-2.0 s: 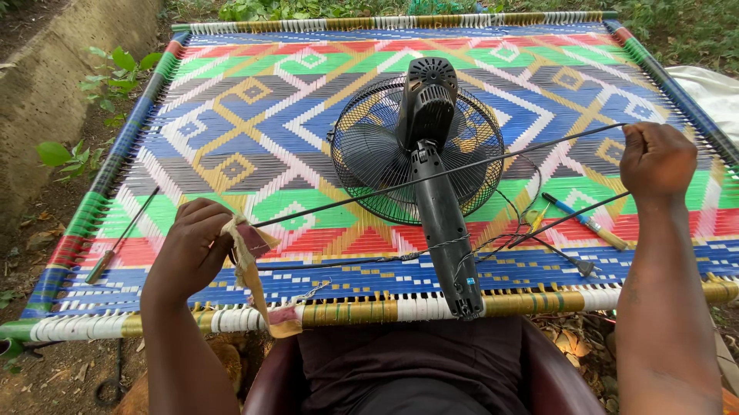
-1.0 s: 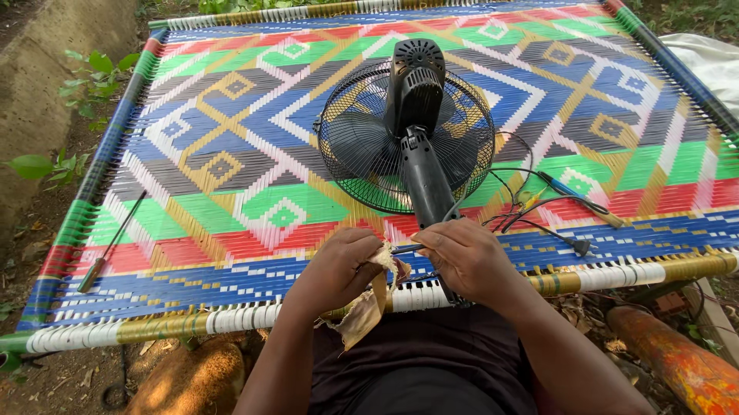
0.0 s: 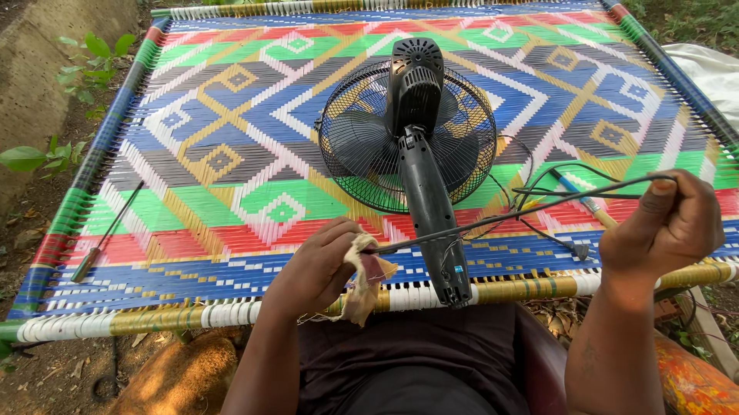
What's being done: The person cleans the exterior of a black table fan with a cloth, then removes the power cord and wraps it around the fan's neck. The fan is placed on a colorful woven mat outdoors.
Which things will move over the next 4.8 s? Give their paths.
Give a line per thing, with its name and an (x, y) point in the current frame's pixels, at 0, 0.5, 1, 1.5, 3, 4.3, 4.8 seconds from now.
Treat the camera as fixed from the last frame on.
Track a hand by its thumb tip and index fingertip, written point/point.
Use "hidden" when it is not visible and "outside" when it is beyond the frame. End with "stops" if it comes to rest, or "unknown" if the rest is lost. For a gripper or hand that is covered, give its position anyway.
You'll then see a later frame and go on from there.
frayed yellow and maroon cloth: (366, 277) (328, 289) (328, 284) (280, 275) (318, 302) (382, 270) (374, 277)
black power cord: (543, 206) (546, 197) (552, 203) (532, 205) (528, 230) (515, 209) (505, 201)
left hand: (360, 264)/(360, 249) (319, 270)/(333, 252) (327, 278)/(334, 261) (267, 270)/(277, 251) (299, 289)/(310, 266) (375, 272)/(370, 259) (373, 276)/(369, 259)
right hand: (661, 184)/(652, 186) (675, 172)/(666, 173) (716, 182)/(696, 185) (722, 176)/(716, 180) (646, 204)/(634, 202) (445, 284)/(429, 214) (541, 193)/(527, 194)

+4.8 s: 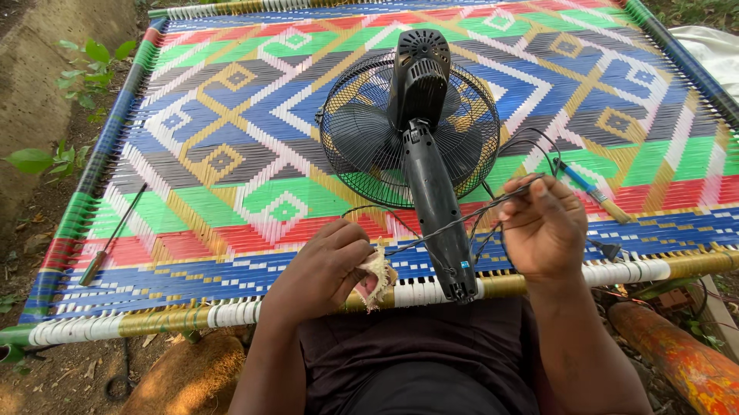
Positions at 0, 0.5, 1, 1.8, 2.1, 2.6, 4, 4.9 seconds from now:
frayed yellow and maroon cloth: (374, 277) (363, 274) (415, 269) (417, 256) (443, 264) (451, 275) (188, 249) (402, 219)
black power cord: (508, 197) (528, 198) (546, 210) (548, 210) (546, 206) (530, 196) (533, 203) (548, 204)
left hand: (374, 276)/(369, 258) (366, 264)/(363, 256) (411, 267)/(408, 262) (423, 251)/(433, 252) (435, 259)/(447, 260) (442, 272)/(460, 265) (160, 287)/(161, 234) (357, 217)/(361, 208)
right hand: (545, 188)/(531, 189) (673, 156)/(656, 154) (708, 182)/(698, 176) (441, 251)/(434, 238) (456, 220)/(455, 211) (509, 225)/(519, 215) (542, 211)/(547, 205) (430, 221)/(423, 210)

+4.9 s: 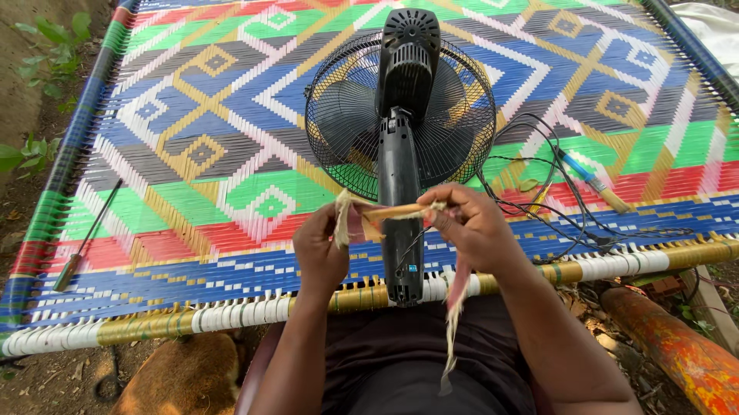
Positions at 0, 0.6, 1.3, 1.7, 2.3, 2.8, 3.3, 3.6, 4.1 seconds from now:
frayed yellow and maroon cloth: (395, 213) (405, 141) (407, 202) (412, 233) (413, 275) (401, 174) (396, 114) (396, 120) (405, 120)
left hand: (348, 213)/(351, 203) (376, 158)/(379, 141) (376, 220)/(382, 200) (375, 255)/(387, 228) (377, 295)/(390, 271) (366, 185)/(365, 168) (404, 141)/(378, 114) (402, 147)/(378, 118) (398, 157)/(401, 127)
right hand: (425, 216)/(417, 203) (431, 140)/(425, 129) (436, 212)/(432, 202) (446, 242)/(441, 235) (448, 280)/(443, 275) (439, 181)/(434, 171) (404, 123)/(407, 108) (409, 157)/(416, 127) (408, 159)/(417, 121)

